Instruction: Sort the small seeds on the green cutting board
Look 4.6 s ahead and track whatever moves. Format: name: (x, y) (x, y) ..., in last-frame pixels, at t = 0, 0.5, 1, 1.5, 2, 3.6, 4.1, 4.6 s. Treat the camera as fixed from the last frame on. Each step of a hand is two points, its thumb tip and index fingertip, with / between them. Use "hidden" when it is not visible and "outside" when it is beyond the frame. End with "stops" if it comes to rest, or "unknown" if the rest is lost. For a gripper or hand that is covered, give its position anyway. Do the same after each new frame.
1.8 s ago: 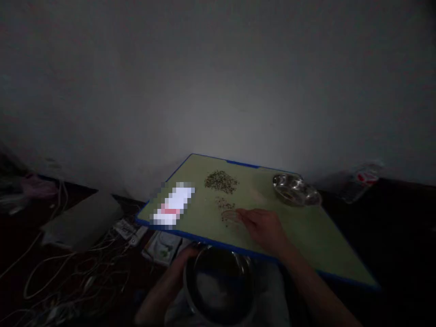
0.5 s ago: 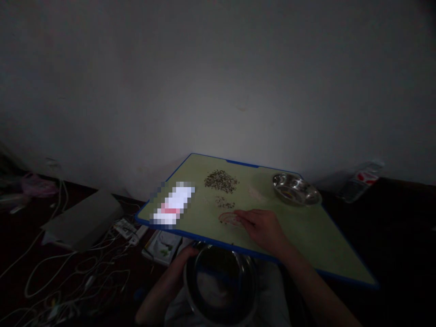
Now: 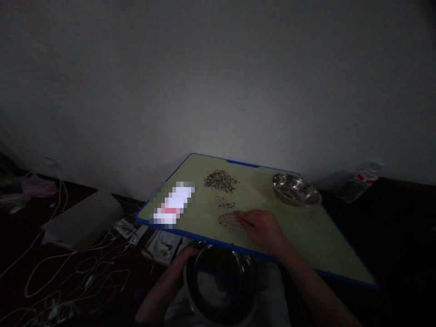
translucent pink plastic scraper: (230, 220) (229, 219) (228, 222) (228, 220) (226, 224) (219, 237) (241, 216) (232, 209)
right hand: (239, 220)/(232, 215) (238, 220)/(232, 215) (238, 222)/(230, 217) (239, 221)/(231, 217) (237, 223)/(229, 219) (232, 242)/(221, 235) (253, 220)/(245, 215) (242, 211)/(236, 206)

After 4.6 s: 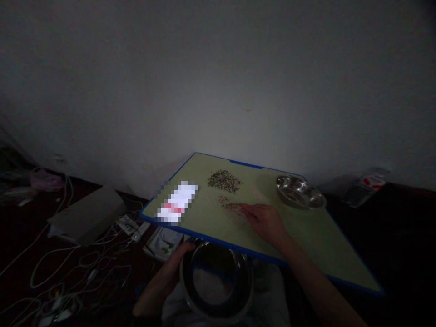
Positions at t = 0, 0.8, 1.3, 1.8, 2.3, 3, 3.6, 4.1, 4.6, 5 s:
translucent pink plastic scraper: (235, 209) (225, 201) (215, 192) (222, 194) (223, 192) (238, 205) (245, 211) (233, 207) (224, 208) (222, 205)
right hand: (245, 211)/(239, 207) (230, 203)/(227, 199) (220, 193)/(216, 189) (228, 193)/(225, 189) (229, 189)/(225, 186) (246, 207)/(241, 203) (253, 212)/(248, 208) (238, 209)/(234, 206) (231, 208)/(227, 208) (228, 206)/(224, 207)

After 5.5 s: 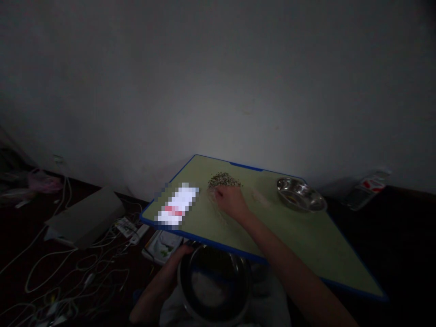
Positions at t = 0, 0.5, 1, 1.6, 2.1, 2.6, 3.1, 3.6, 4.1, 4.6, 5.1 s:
translucent pink plastic scraper: (214, 195) (212, 199) (206, 197) (204, 206) (220, 219) (243, 229) (257, 222) (201, 213) (202, 199) (215, 205) (227, 216)
right hand: (217, 192)/(216, 195) (218, 199)/(214, 197) (209, 199)/(209, 201) (207, 201)/(206, 201) (226, 215)/(222, 211) (251, 227)/(244, 217) (263, 221)/(256, 213) (202, 229)/(198, 216) (190, 212)/(190, 211) (204, 217)/(202, 217) (227, 230)/(222, 221)

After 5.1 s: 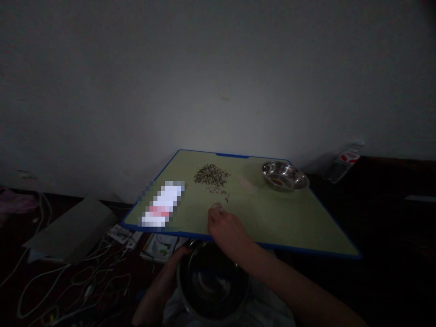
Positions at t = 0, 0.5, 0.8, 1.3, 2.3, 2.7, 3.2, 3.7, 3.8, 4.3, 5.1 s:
translucent pink plastic scraper: (216, 208) (232, 209) (243, 198) (250, 187) (238, 212) (247, 190) (229, 197) (220, 194) (218, 193) (215, 195) (220, 200)
right hand: (217, 222)/(212, 214) (242, 222)/(229, 214) (258, 207)/(242, 201) (261, 191)/(254, 186) (261, 217)/(246, 211) (260, 198)/(251, 192) (234, 198)/(231, 195) (225, 193)/(225, 196) (221, 192)/(222, 194) (217, 191)/(215, 193) (225, 194)/(223, 198)

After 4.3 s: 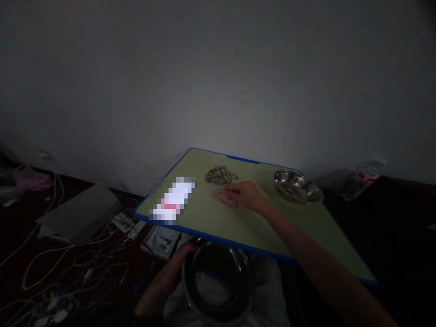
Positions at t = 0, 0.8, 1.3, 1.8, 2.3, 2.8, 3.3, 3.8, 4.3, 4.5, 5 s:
translucent pink plastic scraper: (224, 196) (229, 202) (212, 201) (220, 214) (241, 223) (254, 212) (256, 215) (250, 208) (255, 192) (245, 200) (250, 185)
right hand: (227, 193)/(224, 195) (234, 197)/(232, 201) (214, 199)/(211, 191) (225, 211)/(220, 208) (245, 219)/(242, 218) (259, 209)/(254, 210) (270, 220)/(263, 212) (266, 221)/(257, 214) (266, 204)/(263, 203) (257, 208)/(254, 208) (256, 189)/(259, 193)

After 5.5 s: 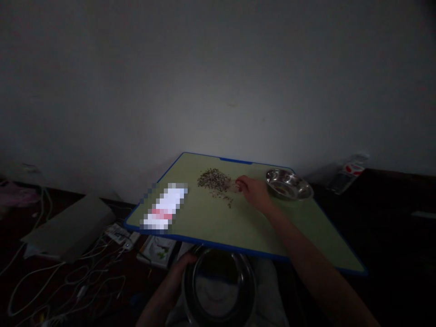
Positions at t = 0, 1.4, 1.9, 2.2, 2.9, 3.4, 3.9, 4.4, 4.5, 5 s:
translucent pink plastic scraper: (233, 186) (223, 194) (222, 195) (223, 194) (221, 198) stops
scattered small seeds: (222, 196) (222, 197) (222, 198) (223, 198) (223, 200) (223, 201) (223, 203) stops
left hand: (198, 258)/(201, 266) (196, 256)/(197, 262) (193, 254)/(199, 260) stops
right hand: (238, 183)/(235, 183) (230, 190)/(228, 191) (230, 190)/(228, 193) (232, 189)/(229, 190) (228, 193)/(227, 197) stops

